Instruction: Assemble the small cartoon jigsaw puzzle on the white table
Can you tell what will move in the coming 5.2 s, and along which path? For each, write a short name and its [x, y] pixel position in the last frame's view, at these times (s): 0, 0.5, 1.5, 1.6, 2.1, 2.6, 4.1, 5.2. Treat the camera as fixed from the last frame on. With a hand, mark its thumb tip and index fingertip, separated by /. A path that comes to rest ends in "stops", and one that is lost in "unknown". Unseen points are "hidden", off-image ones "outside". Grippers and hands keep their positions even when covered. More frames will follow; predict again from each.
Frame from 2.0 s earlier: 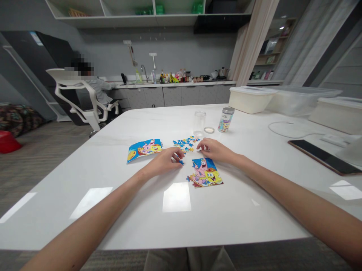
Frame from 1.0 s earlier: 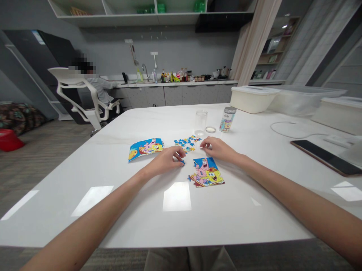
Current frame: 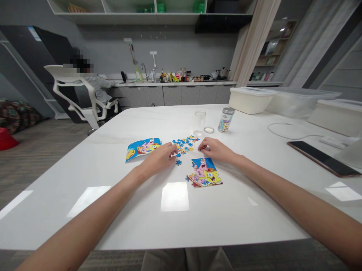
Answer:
multicolored jigsaw piece: [200, 150] [201, 148] hidden hidden [200, 149] [200, 149] [200, 149] [191, 167]
left hand: [173, 156]/[176, 156] [174, 165]/[177, 169] [176, 160]/[180, 158] stops
right hand: [204, 150]/[199, 152] [206, 147]/[202, 148] [198, 145]/[194, 143] [196, 142]/[193, 142] [204, 145]/[199, 146] [203, 146]/[198, 145] [206, 143]/[201, 141] [194, 166]/[192, 168]

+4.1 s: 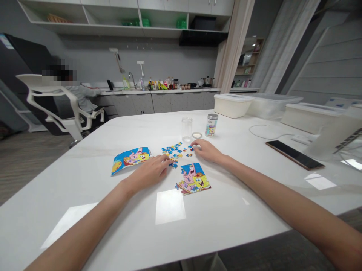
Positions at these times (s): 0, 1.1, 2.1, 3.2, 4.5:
multicolored jigsaw piece: [189, 155] [180, 174] [181, 176] [178, 173] [177, 170]
left hand: [165, 168]/[173, 165] [165, 169]/[172, 167] [171, 180]/[172, 181] [174, 175]/[175, 177] [176, 173]/[175, 178]
right hand: [195, 148]/[190, 147] [183, 173]/[181, 175] [182, 174]/[181, 175] [181, 173]/[180, 172] [179, 171]/[177, 170]

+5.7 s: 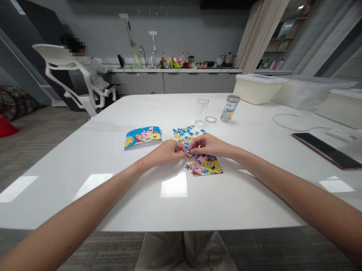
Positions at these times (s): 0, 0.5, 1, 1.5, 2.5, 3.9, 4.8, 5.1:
left hand: [187, 155]/[185, 160] [185, 170]/[190, 170] [183, 167]/[189, 166] [192, 160]/[189, 156] [190, 156]/[189, 156] [188, 160]/[190, 158] [185, 158]/[186, 158] [190, 161]/[189, 160]
right hand: [190, 153]/[189, 153] [192, 153]/[189, 154] [193, 151]/[191, 152] [197, 158]/[200, 157] stops

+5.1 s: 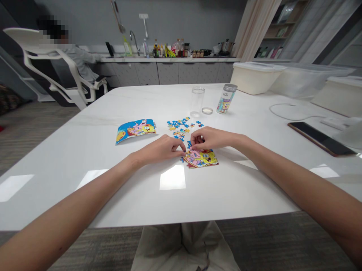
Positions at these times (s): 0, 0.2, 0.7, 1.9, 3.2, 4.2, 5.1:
multicolored jigsaw piece: [187, 152] [187, 152] [186, 152] [186, 149] [189, 148] [188, 146] [190, 140]
left hand: [185, 154]/[185, 153] [185, 154]/[185, 154] [182, 153]/[182, 152] [178, 148]/[178, 150] [179, 158]/[181, 159] [177, 161]/[172, 163] [180, 159]/[176, 161]
right hand: [192, 149]/[196, 149] [192, 150]/[195, 149] [193, 150]/[195, 150] [189, 148]/[188, 149] [192, 150]/[189, 147] [193, 146]/[187, 147] [190, 139]/[192, 138]

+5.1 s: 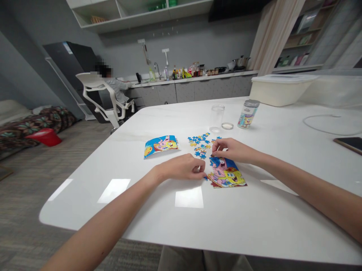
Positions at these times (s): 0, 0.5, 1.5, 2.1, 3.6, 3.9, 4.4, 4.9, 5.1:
multicolored jigsaw piece: [212, 156] [212, 156] [211, 158] [225, 143] [233, 148] [233, 149] [232, 147] [207, 162] [206, 162]
left hand: [203, 176]/[199, 177] [207, 180]/[205, 176] [204, 176]/[202, 174] [201, 170]/[198, 170] [201, 168]/[194, 174] [201, 167]/[194, 173] [201, 168]/[194, 174] [202, 181]/[208, 182] [202, 180]/[209, 182]
right hand: [213, 155]/[214, 154] [212, 154]/[214, 154] [213, 156]/[211, 156] [228, 144]/[225, 144] [232, 147]/[230, 149] [233, 150]/[230, 147] [234, 150]/[230, 147] [208, 163]/[204, 163] [208, 164]/[204, 163]

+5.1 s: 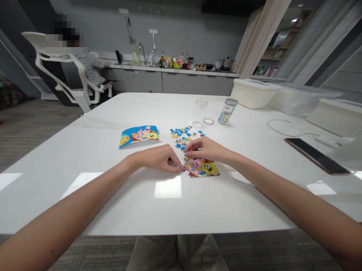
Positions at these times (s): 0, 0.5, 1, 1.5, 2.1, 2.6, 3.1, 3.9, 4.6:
left hand: [179, 171]/[186, 173] [180, 171]/[186, 173] [179, 171]/[185, 174] [180, 173]/[186, 171] [184, 169]/[184, 161] [180, 168]/[180, 159] [173, 155]/[175, 146] [173, 156]/[174, 150] [174, 157]/[174, 151]
right hand: [187, 156]/[183, 154] [187, 155]/[184, 157] [186, 158]/[183, 160] [194, 142]/[192, 143] [201, 137]/[199, 138] [210, 136]/[208, 134] [206, 139]/[204, 137] [194, 144]/[189, 146] [193, 145]/[194, 145]

